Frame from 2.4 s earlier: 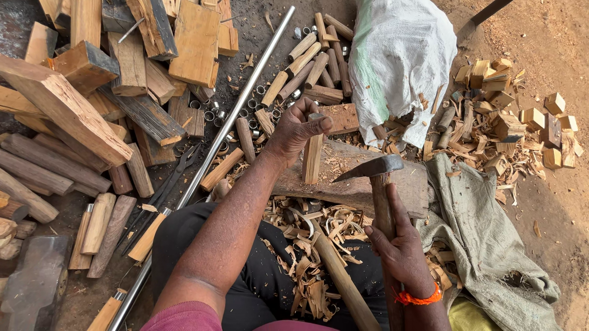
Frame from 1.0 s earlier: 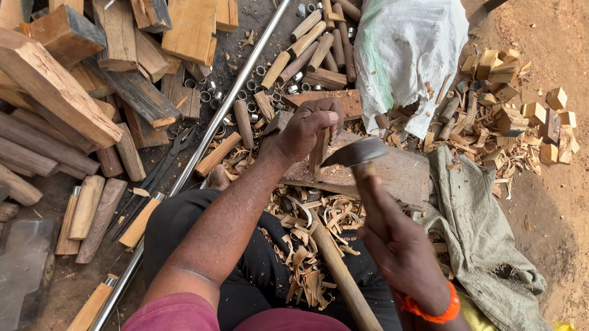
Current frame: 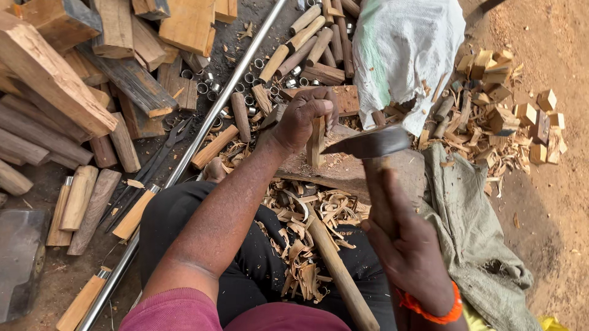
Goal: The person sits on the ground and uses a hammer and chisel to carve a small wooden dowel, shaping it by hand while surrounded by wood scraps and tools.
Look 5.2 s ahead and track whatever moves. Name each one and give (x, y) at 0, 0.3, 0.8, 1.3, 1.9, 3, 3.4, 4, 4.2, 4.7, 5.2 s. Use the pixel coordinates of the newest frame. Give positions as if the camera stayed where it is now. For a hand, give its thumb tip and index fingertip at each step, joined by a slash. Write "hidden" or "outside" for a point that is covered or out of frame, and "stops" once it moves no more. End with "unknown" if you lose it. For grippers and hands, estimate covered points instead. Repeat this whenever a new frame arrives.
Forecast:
small wooden dowel: (316, 143) (316, 140) (313, 140) (312, 134) (314, 143) (313, 142) (307, 138) (308, 142) (309, 141) (308, 131) (310, 142)
adze with curved metal head: (381, 191) (354, 194) (360, 193) (364, 189) (376, 183) (381, 191) (347, 185) (382, 182) (385, 186) (362, 181) (395, 189)
left hand: (327, 107)/(324, 119) (326, 105)/(324, 117) (322, 104)/(321, 117) (316, 87)/(318, 111) (322, 109)/(320, 124) (319, 103)/(318, 120) (320, 107)/(320, 121) (320, 108)/(320, 122) (320, 106)/(318, 120) (315, 92)/(313, 108) (318, 108)/(319, 124)
right hand: (368, 231)/(392, 177) (346, 226)/(357, 171) (346, 222)/(360, 167) (356, 227)/(369, 174) (366, 225)/(383, 169) (365, 228)/(385, 171) (341, 222)/(345, 165) (367, 220)/(389, 164) (362, 216)/(385, 159) (353, 215)/(362, 165) (373, 227)/(401, 168)

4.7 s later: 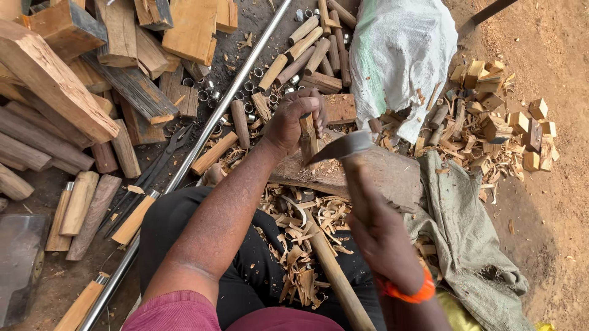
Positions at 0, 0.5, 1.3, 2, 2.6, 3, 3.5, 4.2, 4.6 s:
adze with curved metal head: (362, 188) (394, 195) (351, 198) (385, 191) (349, 189) (405, 201) (390, 202) (354, 190) (359, 189)
left hand: (316, 100)/(314, 116) (318, 117)/(319, 132) (313, 108)/(314, 122) (315, 110)/(314, 122) (311, 95)/(309, 114) (321, 117)/(320, 131) (324, 114)/(323, 127) (325, 115)/(324, 127) (321, 111)/(320, 125)
right hand: (353, 221)/(362, 171) (373, 232)/(400, 175) (345, 224)/(352, 164) (366, 222)/(389, 167) (346, 221)/(361, 172) (384, 234)/(416, 175) (374, 238)/(400, 184) (349, 221)/(360, 167) (353, 220)/(369, 168)

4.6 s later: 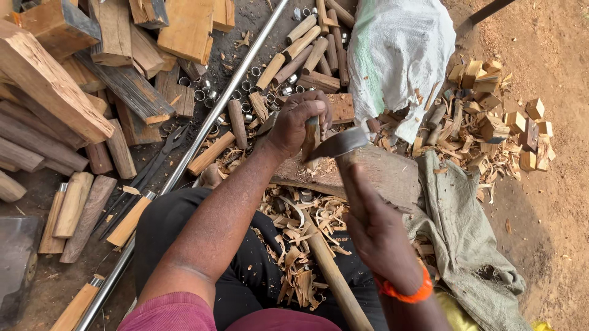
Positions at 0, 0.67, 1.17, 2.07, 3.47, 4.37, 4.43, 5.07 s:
adze with curved metal head: (357, 186) (378, 191) (381, 188) (376, 188) (365, 185) (356, 194) (368, 193) (378, 196)
right hand: (351, 217)/(368, 165) (362, 223)/(383, 167) (369, 227)/(392, 173) (362, 223)/(385, 170) (360, 218)/(380, 162) (346, 217)/(360, 165) (355, 222)/(373, 172) (361, 224)/(384, 173)

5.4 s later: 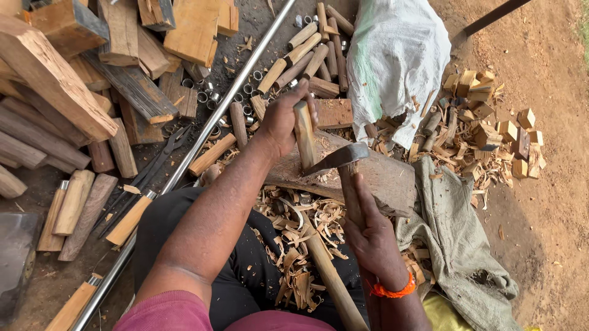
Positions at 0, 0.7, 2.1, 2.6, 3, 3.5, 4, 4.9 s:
small wooden dowel: (305, 136) (307, 150) (312, 145) (307, 150) (308, 140) (307, 151) (308, 149) (304, 141)
adze with curved metal head: (354, 195) (383, 188) (374, 191) (375, 187) (359, 196) (364, 188) (358, 189) (362, 191)
left hand: (305, 87)/(309, 110) (322, 116)/(320, 130) (318, 107)/(316, 120) (319, 115)/(317, 127) (313, 94)/(314, 116) (319, 119)/(318, 132) (318, 118)/(316, 131) (311, 107)/(310, 121)
right hand: (345, 223)/(358, 174) (368, 222)/(392, 167) (354, 224)/(368, 167) (361, 219)/(382, 166) (348, 217)/(362, 172) (354, 216)/(373, 159) (348, 222)/(360, 170) (350, 223)/(366, 171)

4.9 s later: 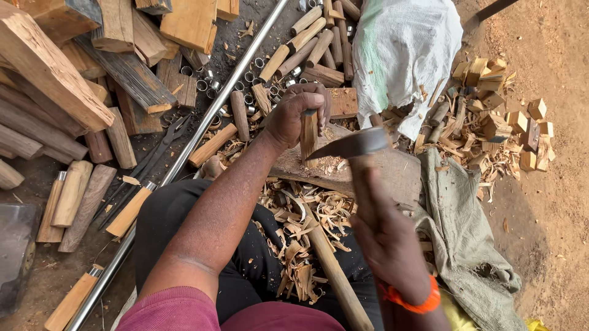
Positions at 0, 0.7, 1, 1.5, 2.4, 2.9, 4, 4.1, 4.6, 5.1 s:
small wooden dowel: (309, 135) (314, 137) (316, 135) (311, 146) (307, 137) (307, 132) (323, 193) (317, 219) (337, 314) (330, 257)
adze with curved metal head: (369, 189) (393, 187) (357, 191) (395, 196) (381, 195) (350, 187) (414, 227) (410, 225) (388, 227) (448, 269)
long round wooden handle: (334, 269) (334, 269) (334, 269) (334, 269) (334, 269) (334, 269) (334, 269) (334, 269) (343, 292) (334, 231)
left hand: (318, 99)/(316, 114) (326, 99)/(319, 106) (327, 85)/(322, 104) (327, 108)/(321, 122) (322, 93)/(318, 114) (313, 86)/(313, 106) (330, 216)/(320, 189) (320, 256)/(320, 228) (343, 308)/(347, 300) (328, 246)/(345, 231)
right hand: (354, 221)/(373, 169) (372, 220)/(399, 168) (347, 220)/(362, 170) (376, 225)/(403, 168) (364, 224)/(388, 171) (341, 218)/(355, 166) (400, 246)/(435, 212) (396, 244)/(431, 210) (372, 297)/(394, 268) outside/(484, 327)

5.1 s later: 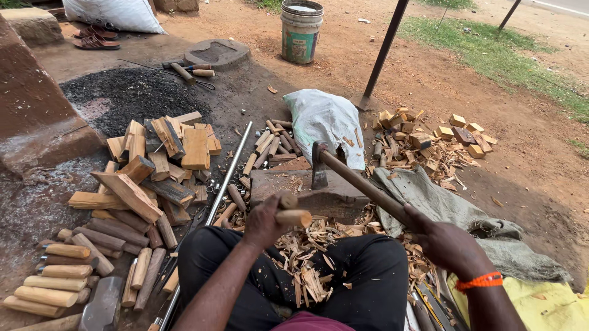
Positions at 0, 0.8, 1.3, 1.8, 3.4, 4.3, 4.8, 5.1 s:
small wooden dowel: (291, 218) (290, 163) (279, 152) (276, 151) (266, 165) (271, 157) stops
adze with curved metal head: (368, 188) (357, 193) (353, 180) (355, 180) (379, 216) stops
long round wooden handle: (285, 202) (273, 209) (269, 198) (264, 188) (266, 192) (267, 185) stops
pile of wood shavings: (306, 262) (306, 262) (306, 262) (306, 262) (346, 245) (349, 241) (350, 235) (351, 233)
left hand: (288, 214)/(285, 194) (276, 175)/(266, 154) (263, 165)/(257, 154) (259, 167)/(251, 155) (258, 175)/(248, 165) (261, 169)/(252, 156) stops
right hand: (414, 237)/(408, 205) (398, 228)/(389, 199) (398, 222)/(390, 192) (393, 221)/(392, 194) (343, 241)/(340, 230) (268, 295)/(256, 282) (333, 295)/(326, 289) (366, 246)/(358, 227)

